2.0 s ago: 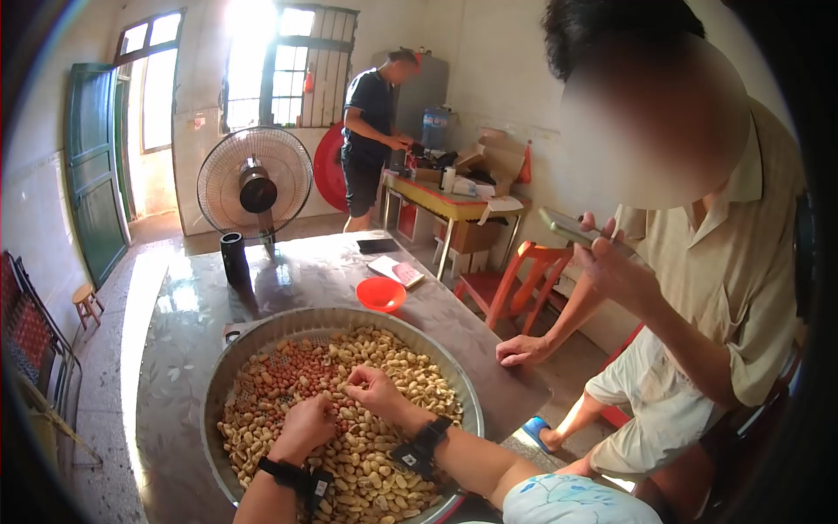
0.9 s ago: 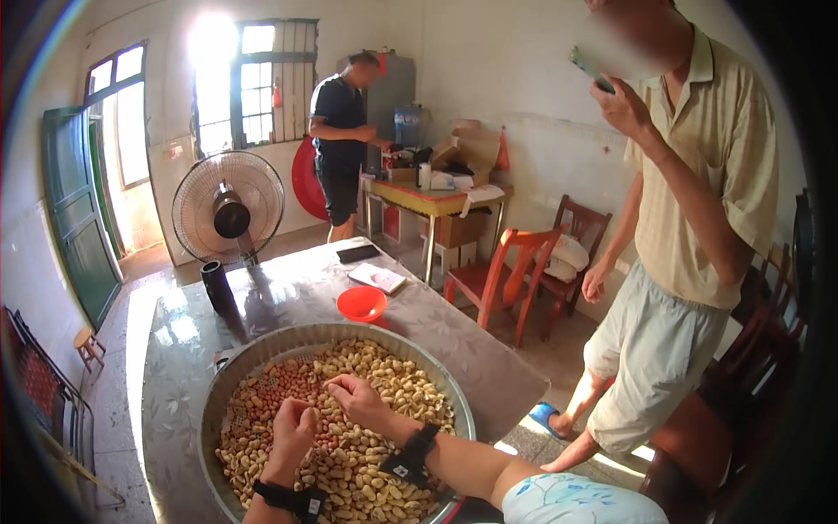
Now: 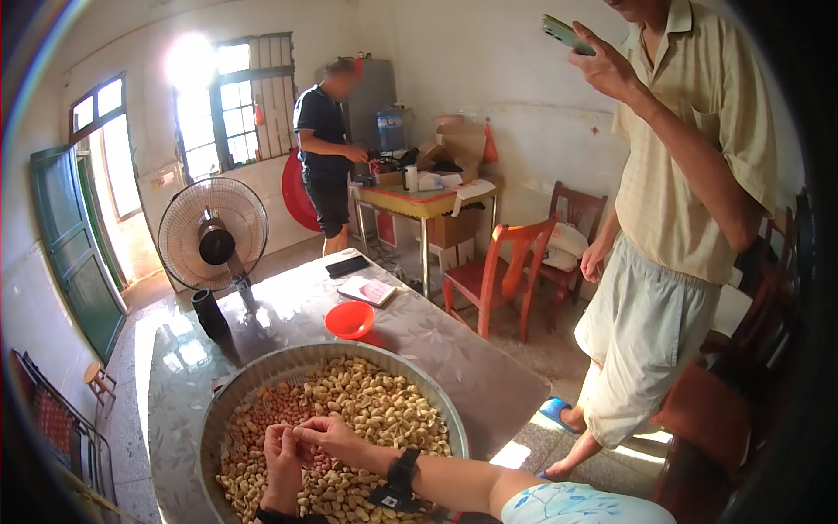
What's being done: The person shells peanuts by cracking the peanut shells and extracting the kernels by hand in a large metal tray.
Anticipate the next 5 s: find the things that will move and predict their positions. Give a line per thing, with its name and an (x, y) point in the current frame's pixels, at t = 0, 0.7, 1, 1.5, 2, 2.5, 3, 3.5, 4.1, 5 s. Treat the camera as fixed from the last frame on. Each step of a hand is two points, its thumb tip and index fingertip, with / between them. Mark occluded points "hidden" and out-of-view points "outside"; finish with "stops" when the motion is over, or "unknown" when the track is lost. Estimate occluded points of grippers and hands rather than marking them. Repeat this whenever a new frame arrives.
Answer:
left hand: (285, 424)/(290, 427) (298, 428)/(306, 420) (287, 428)/(294, 421) (292, 433)/(288, 424) (307, 435)/(303, 420) (301, 452)/(299, 446) (284, 462)/(278, 455) (285, 446)/(283, 442) (272, 447)/(269, 446) (276, 434)/(278, 432)
right hand: (298, 425)/(297, 434) (305, 425)/(300, 427) (296, 427)/(293, 432) (303, 421)/(309, 426) (309, 415)/(302, 433) (347, 373)/(343, 375) (332, 408)/(340, 403) (328, 433)/(333, 428) (366, 450)/(376, 433) (308, 431)/(307, 437)

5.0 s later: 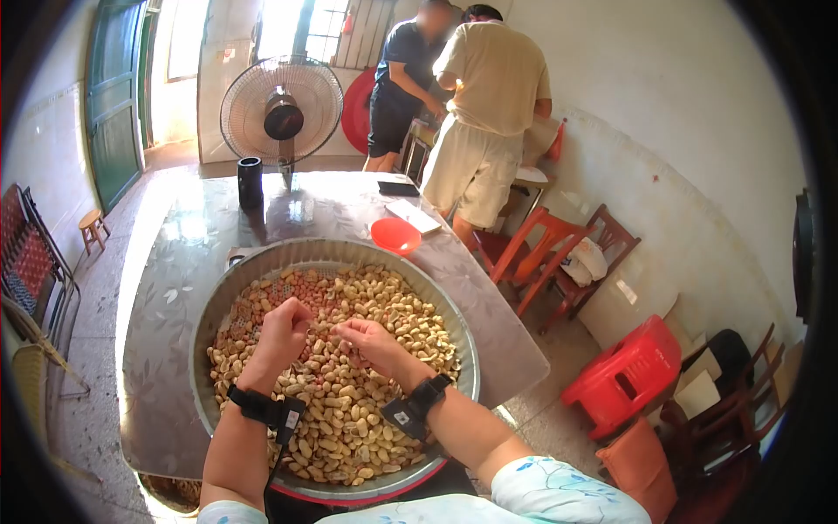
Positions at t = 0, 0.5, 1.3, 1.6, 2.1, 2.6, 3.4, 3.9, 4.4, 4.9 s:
handful of peanut shells: hidden (374, 329) hidden hidden hidden hidden (348, 366) (389, 317) (379, 321) (389, 322)
left hand: (304, 317)/(307, 315) (302, 316)/(304, 312) (289, 355)/(285, 343) (315, 356)/(318, 349) (311, 340)/(310, 336) (330, 346)/(324, 339) (341, 320)/(339, 307) (353, 370)/(353, 358) (300, 320)/(300, 316) (288, 342)/(286, 335)
right hand: (340, 324)/(333, 330) (365, 302)/(361, 311) (365, 322)/(364, 323) (359, 341)/(363, 339) (354, 317)/(360, 329) (329, 339)/(327, 346) (332, 331)/(323, 340) (391, 284)/(373, 293) (380, 286)/(366, 296) (382, 290)/(371, 297)

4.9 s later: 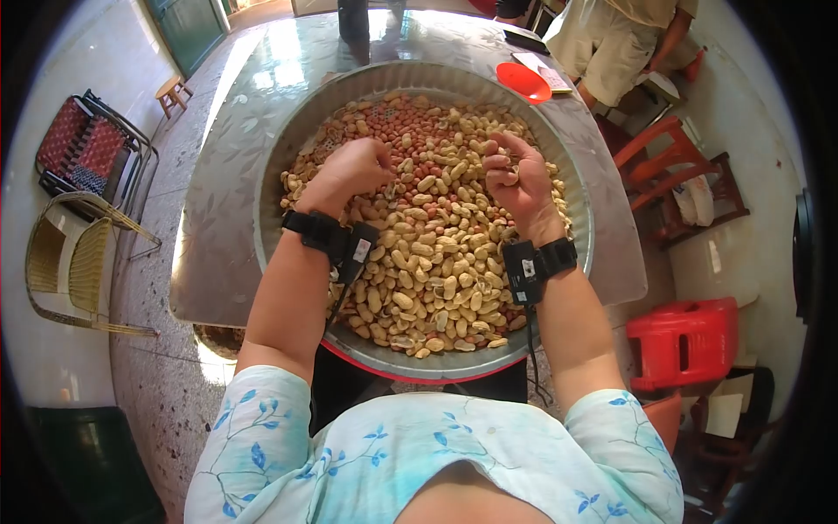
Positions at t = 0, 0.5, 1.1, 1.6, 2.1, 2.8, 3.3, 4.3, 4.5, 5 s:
handful of peanut shells: (511, 169) (499, 172) (445, 194) (472, 182) (463, 181) (483, 165) (472, 179) (457, 180) stops
left hand: (383, 170)/(382, 163) (379, 168)/(375, 164) (434, 171)/(433, 154) (357, 194)/(357, 194) (447, 150)/(442, 145) (439, 208)/(431, 201) (430, 174)/(429, 168) (441, 152)/(435, 150) (441, 150)/(435, 149) (447, 151)/(456, 145)
right hand: (510, 128)/(496, 133) (495, 138)/(486, 140) (438, 153)/(429, 176) (459, 161)/(456, 155) (460, 137)/(447, 151) (481, 139)/(479, 138) (462, 150)/(455, 145) (452, 142)/(445, 157) stops

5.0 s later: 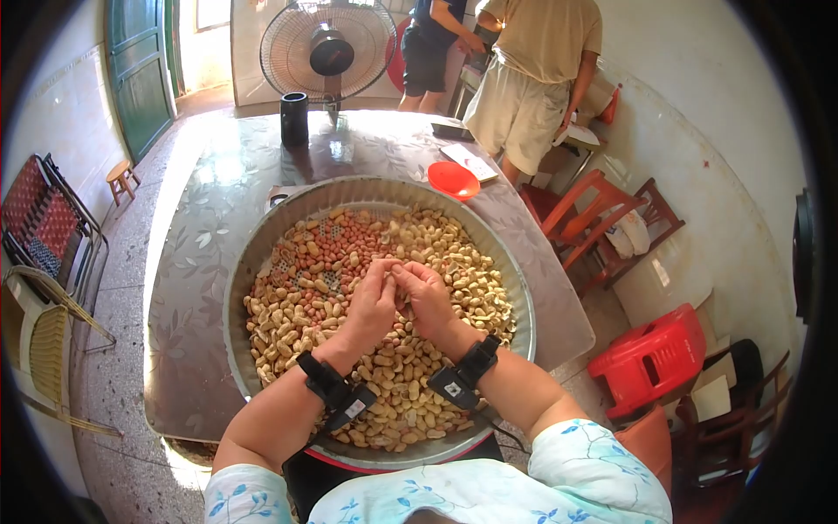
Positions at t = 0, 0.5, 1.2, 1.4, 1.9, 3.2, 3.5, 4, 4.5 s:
handful of peanut shells: (403, 294) (403, 289) (432, 273) (435, 273) (414, 296) (400, 298) (411, 293) (426, 277) (417, 287)
left hand: (395, 273)/(402, 265) (376, 258)/(390, 251) (347, 248)/(345, 255) (350, 267)/(348, 275) (364, 289)/(361, 281) (379, 269)/(378, 268) (382, 262)/(391, 257) (334, 240)/(336, 245) (357, 282)/(348, 270)
right hand: (398, 264)/(396, 276) (403, 255)/(396, 265) (424, 246)/(421, 254) (432, 244)/(425, 244) (399, 267)/(398, 268) (392, 274)/(389, 277) (402, 263)/(398, 268) (428, 252)/(421, 251) (413, 255)/(413, 259)

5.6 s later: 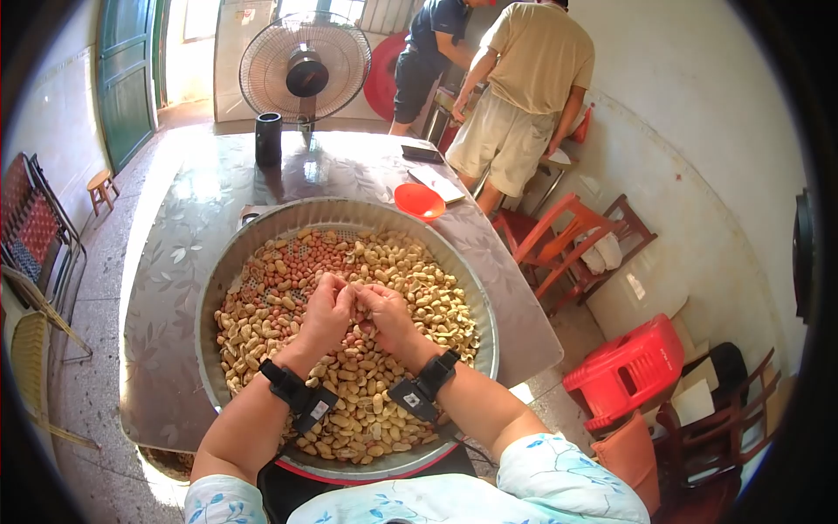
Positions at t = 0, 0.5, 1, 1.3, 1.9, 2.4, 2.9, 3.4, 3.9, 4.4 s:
handful of peanut shells: (363, 316) hidden hidden hidden (365, 303) (370, 300) (367, 308) (362, 314) (373, 301) (377, 302)
peanut pod: (351, 288) (354, 290) (352, 287) (351, 284) (348, 279) (332, 276) (346, 289) hidden hidden hidden
peanut pod: hidden hidden hidden hidden hidden hidden hidden hidden (319, 295) (373, 322)
left hand: (350, 285)/(346, 289) (351, 292)/(361, 284) (352, 288)/(365, 276) (350, 282)/(364, 277) (341, 279)/(353, 260) (328, 271)/(341, 272) (354, 290)/(353, 279) (343, 289)/(338, 284) (357, 294)/(353, 294) (427, 298)/(424, 325)
right hand: (359, 282)/(354, 293) (357, 284)/(352, 292) (364, 283)/(359, 297) (359, 282)/(353, 294) (367, 273)/(352, 275) (365, 275)/(356, 283) (361, 278)/(355, 292) (353, 284)/(350, 296) (367, 273)/(362, 284) (373, 273)/(375, 282)

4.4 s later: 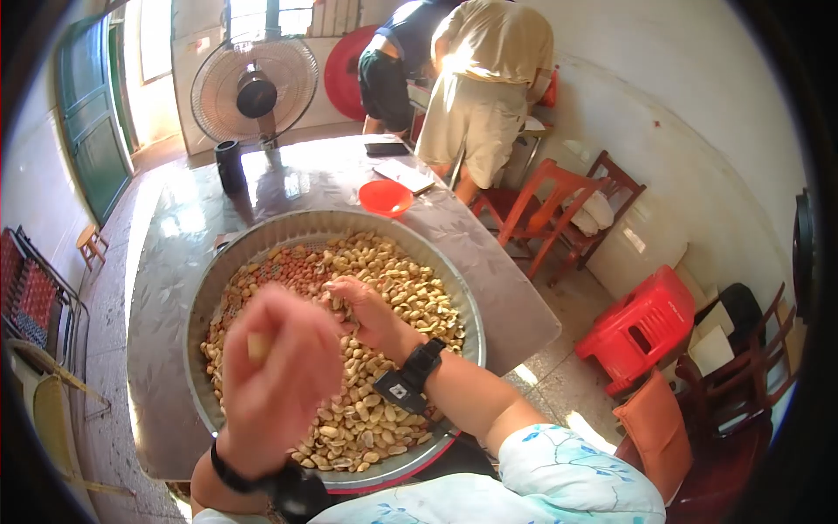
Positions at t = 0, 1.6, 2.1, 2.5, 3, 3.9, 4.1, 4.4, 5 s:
handful of peanut shells: (342, 310) hidden (236, 307) (87, 368) hidden hidden hidden hidden hidden
left hand: (307, 317)/(318, 343) (320, 311)/(325, 297) (218, 279)/(227, 293) (66, 349)/(76, 363) (129, 463)/(136, 464) (59, 366)/(75, 347) (285, 373)/(306, 361) (399, 441)/(419, 431) (299, 276)/(294, 259)
right hand: (332, 282)/(336, 290) (297, 314)/(298, 284) (306, 341)/(306, 309) (315, 352)/(307, 336) (312, 337)/(305, 315) (362, 256)/(356, 253) (400, 231)/(393, 228) (448, 225)/(445, 222) (432, 233)/(427, 233)

